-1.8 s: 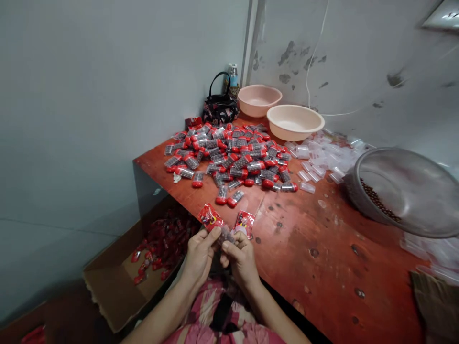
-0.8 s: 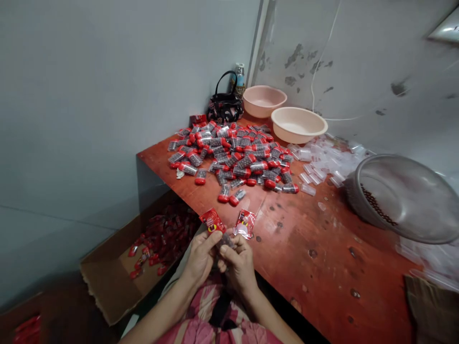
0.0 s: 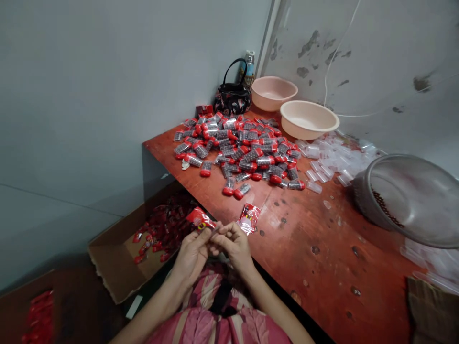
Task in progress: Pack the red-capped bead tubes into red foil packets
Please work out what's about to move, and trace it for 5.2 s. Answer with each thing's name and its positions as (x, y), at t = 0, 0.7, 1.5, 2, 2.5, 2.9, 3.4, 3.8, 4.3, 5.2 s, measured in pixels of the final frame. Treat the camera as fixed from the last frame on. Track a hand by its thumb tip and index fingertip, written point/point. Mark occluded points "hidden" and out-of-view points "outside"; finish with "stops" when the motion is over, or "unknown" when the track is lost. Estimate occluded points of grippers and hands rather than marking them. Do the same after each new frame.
red foil packet: (249, 218) (249, 218) (229, 218) (208, 209) (215, 206) (217, 206) (218, 205) (221, 204) (221, 205) (217, 207)
red-capped bead tube: (242, 190) (242, 190) (242, 190) (246, 185) (226, 218) stops
left hand: (206, 225)/(209, 228) (246, 222)/(252, 214) (229, 218)/(229, 222) (207, 205)/(208, 207) (212, 203)/(212, 203) (214, 203)/(215, 205) (223, 210)/(223, 213) (226, 210)/(228, 215) (228, 213)/(233, 217) (226, 216)/(232, 215)
right hand: (218, 235)/(224, 235) (264, 228)/(261, 231) (245, 198)/(246, 199) (251, 193)/(248, 190) (231, 225)/(232, 220) (229, 226)/(231, 220) (229, 226)/(230, 223) (231, 224)/(232, 223) (231, 225)/(232, 225) (228, 227)/(230, 227)

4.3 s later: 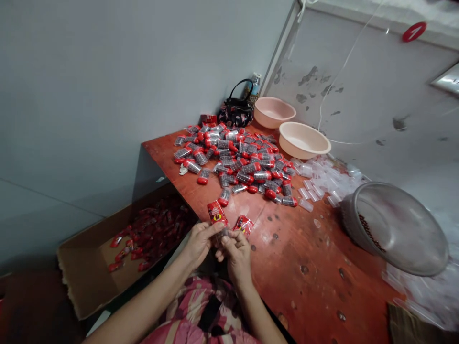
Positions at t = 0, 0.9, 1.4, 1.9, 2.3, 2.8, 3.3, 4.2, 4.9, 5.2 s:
red foil packet: (217, 215) (213, 218) (214, 220) (215, 222) (206, 221) (194, 229) (194, 227) hidden hidden hidden
red-capped bead tube: (222, 231) (219, 232) (219, 235) (219, 236) (212, 237) (203, 238) (205, 241) hidden hidden hidden
red foil packet: (243, 226) (243, 226) (243, 226) (243, 226) (243, 226) (243, 226) (243, 226) (243, 226) (254, 222) (236, 224)
left hand: (224, 224)/(228, 229) (221, 227)/(227, 227) (219, 228)/(224, 230) (219, 234)/(222, 241) (210, 231)/(214, 231) (199, 233)/(206, 229) (201, 233)/(205, 229) (219, 235)/(219, 221) (244, 233)/(246, 219) (232, 229)/(229, 231)
right hand: (225, 237)/(226, 238) (222, 239)/(224, 239) (221, 240)/(224, 242) (222, 239)/(225, 240) (217, 245)/(218, 235) (211, 245)/(215, 244) (210, 249)/(214, 249) (250, 237)/(250, 238) (252, 225)/(256, 220) (243, 220)/(242, 215)

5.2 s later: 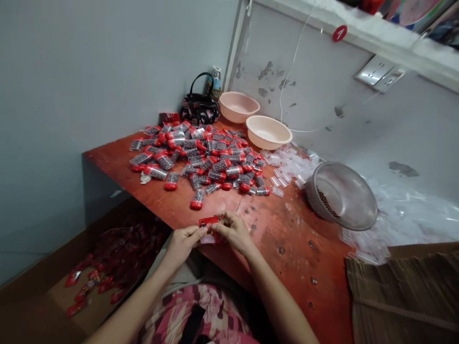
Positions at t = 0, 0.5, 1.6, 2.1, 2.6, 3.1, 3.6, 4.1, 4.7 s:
red foil packet: (209, 227) (191, 226) (201, 219) (202, 217) (201, 224) (202, 237) (191, 218) (192, 217) (194, 224)
red-capped bead tube: hidden (248, 187) (207, 235) (207, 233) (198, 244) (205, 235) (196, 234) (200, 235) (200, 239)
left hand: (208, 232)/(205, 235) (191, 224)/(190, 230) (202, 226)/(203, 224) (202, 227)/(205, 230) (204, 233)/(204, 240) (205, 240)/(203, 248) (194, 222)/(199, 223) (199, 225)/(201, 226) (201, 235)/(204, 241)
right hand: (218, 220)/(217, 215) (252, 185)/(246, 180) (205, 243)/(207, 243) (207, 239)/(208, 239) (213, 231)/(213, 229) (208, 217)/(208, 224) (202, 246)/(206, 234) (207, 243)/(208, 238) (202, 239)/(208, 238)

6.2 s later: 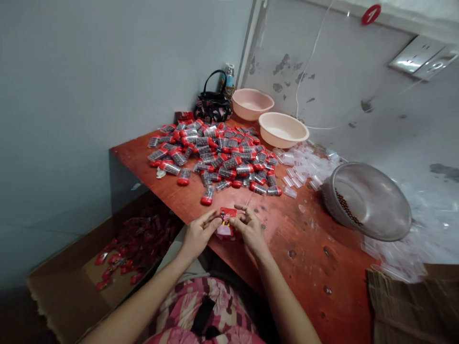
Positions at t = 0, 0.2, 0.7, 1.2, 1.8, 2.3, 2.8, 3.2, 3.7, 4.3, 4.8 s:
red foil packet: (226, 221) (211, 225) (181, 222) (189, 213) (197, 212) (198, 210) (196, 210) (200, 209) (201, 213) (201, 216) (142, 219)
red-capped bead tube: (208, 196) (208, 196) (203, 190) (202, 229) (206, 226) (206, 225) (203, 226) (205, 224) (203, 230) (203, 232) (151, 222)
left hand: (222, 222)/(224, 213) (212, 222)/(216, 226) (182, 217)/(182, 219) (188, 210)/(187, 210) (200, 217)/(201, 218) (204, 220)/(204, 222) (203, 219)/(206, 225) (208, 219)/(209, 227) (211, 223)/(217, 223) (202, 223)/(205, 227) (156, 226)/(165, 223)
right hand: (232, 218)/(234, 208) (219, 213)/(217, 207) (210, 194)/(203, 190) (204, 237)/(203, 236) (207, 235)/(206, 232) (207, 233)/(205, 231) (206, 231)/(203, 236) (208, 230)/(205, 234) (207, 232)/(203, 239) (208, 234)/(209, 231) (211, 224)/(213, 224)

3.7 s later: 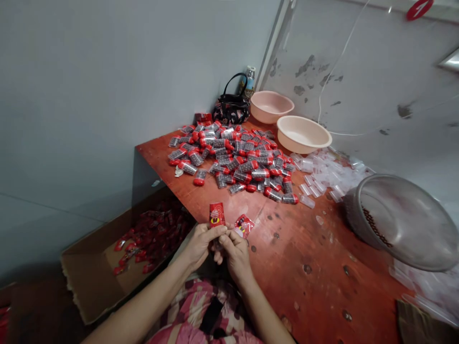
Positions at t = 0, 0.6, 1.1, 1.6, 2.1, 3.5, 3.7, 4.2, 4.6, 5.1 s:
red foil packet: (217, 216) (216, 219) (162, 215) hidden hidden hidden hidden hidden hidden hidden
red-capped bead tube: (217, 233) (218, 235) (169, 219) hidden hidden hidden hidden hidden hidden hidden
red foil packet: (243, 226) (243, 226) (243, 226) (243, 226) (245, 227) (223, 217) (225, 216) (227, 215) (228, 215) (216, 219)
red-capped bead tube: (273, 194) (273, 194) (273, 194) (273, 194) (273, 194) (231, 232) (230, 232) (230, 233) (230, 234) (223, 235)
left hand: (225, 227)/(231, 227) (217, 226)/(219, 230) (173, 224)/(181, 222) (240, 231)/(245, 223) (238, 231)/(238, 216) (222, 215)/(222, 216) (225, 219)/(226, 220) (231, 225)/(231, 231) (233, 226)/(234, 236) (222, 230)/(224, 234)
right hand: (221, 236)/(216, 242) (222, 238)/(223, 234) (226, 228)/(227, 228) (257, 231)/(254, 236) (250, 222)/(252, 214) (236, 241)/(231, 237) (236, 240)/(230, 236) (237, 237)/(230, 237) (238, 233)/(230, 237) (228, 237)/(229, 230)

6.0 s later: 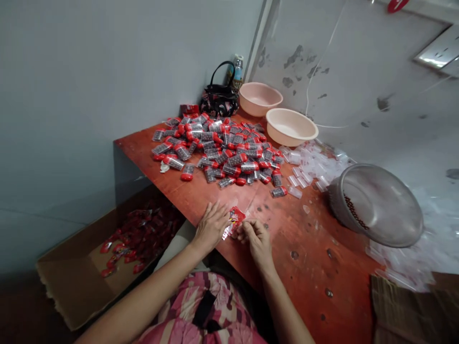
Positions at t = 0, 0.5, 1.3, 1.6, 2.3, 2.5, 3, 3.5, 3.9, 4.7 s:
red foil packet: (234, 220) (237, 218) (213, 213) (209, 209) (218, 209) (218, 209) (217, 207) (221, 209) (215, 209) hidden
red-capped bead tube: (279, 192) (279, 192) (278, 191) (237, 219) (225, 223) (224, 225) (224, 225) (224, 228) (220, 224) hidden
left hand: (232, 224)/(236, 215) (230, 222)/(230, 210) (214, 211)/(212, 217) (208, 208)/(207, 209) (222, 215)/(223, 217) (224, 219)/(227, 222) (225, 218)/(226, 222) (226, 223)/(228, 231) (222, 221)/(223, 223) (222, 229)/(223, 214)
right hand: (246, 223)/(242, 226) (240, 214)/(243, 205) (273, 189)/(275, 194) (241, 225)/(241, 222) (223, 234)/(226, 231) (224, 235)/(226, 233) (224, 231)/(225, 231) (225, 229)/(226, 231) (222, 232)/(225, 226) (247, 219)/(247, 223)

